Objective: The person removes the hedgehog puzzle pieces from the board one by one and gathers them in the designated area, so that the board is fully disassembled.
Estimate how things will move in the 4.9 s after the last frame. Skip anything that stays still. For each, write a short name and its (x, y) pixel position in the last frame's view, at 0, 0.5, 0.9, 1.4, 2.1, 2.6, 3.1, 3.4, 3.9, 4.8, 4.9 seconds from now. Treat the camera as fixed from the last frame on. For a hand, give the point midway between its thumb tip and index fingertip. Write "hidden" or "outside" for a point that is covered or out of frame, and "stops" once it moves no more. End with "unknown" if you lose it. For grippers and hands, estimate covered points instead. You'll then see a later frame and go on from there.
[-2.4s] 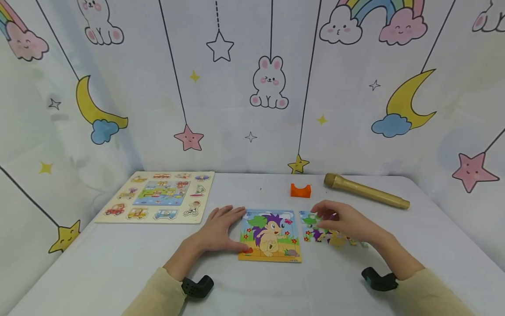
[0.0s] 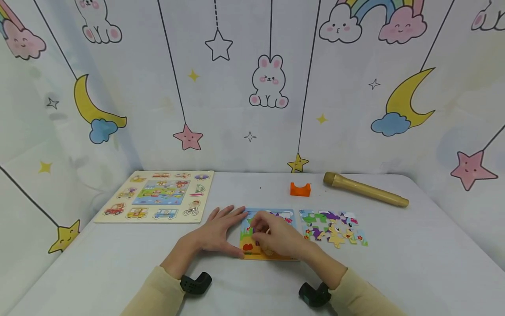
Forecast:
puzzle corner piece with red apples: (250, 245) (281, 227) (307, 243) (317, 255) stops
right hand: (253, 232) (286, 216) (309, 231) (316, 244) (315, 245) (288, 233) (272, 239) (273, 245) (273, 245) (277, 238) (279, 236)

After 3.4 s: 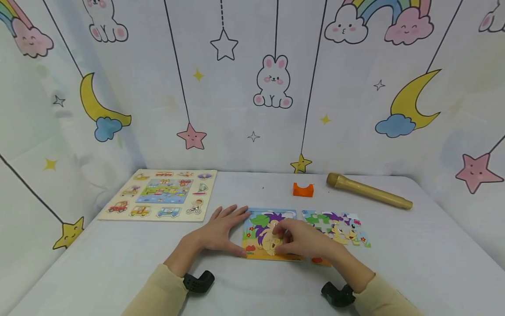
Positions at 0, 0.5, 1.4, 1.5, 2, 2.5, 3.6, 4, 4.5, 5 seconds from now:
puzzle piece with hedgehog belly: (271, 248) (272, 247) (272, 243) (275, 240) (303, 231) (325, 237) (344, 257) stops
right hand: (275, 245) (276, 246) (279, 239) (282, 236) (309, 225) (332, 232) (348, 253) (347, 254) (336, 237) (299, 227)

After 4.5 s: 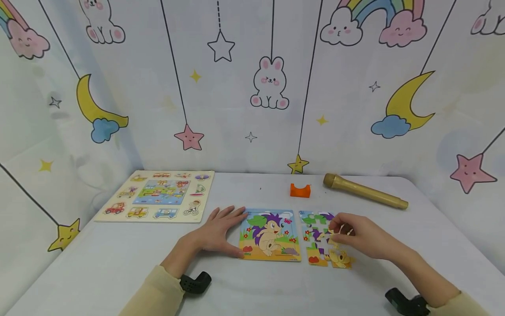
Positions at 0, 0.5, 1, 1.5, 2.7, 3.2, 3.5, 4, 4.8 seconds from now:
puzzle corner piece with gray rock: (290, 250) (290, 250) (290, 250) (289, 249) (287, 244) (306, 236) (338, 239) (365, 259) hidden
right hand: (332, 237) (296, 227) (282, 239) (282, 245) (282, 239) (302, 230) (336, 234) (361, 249) unknown

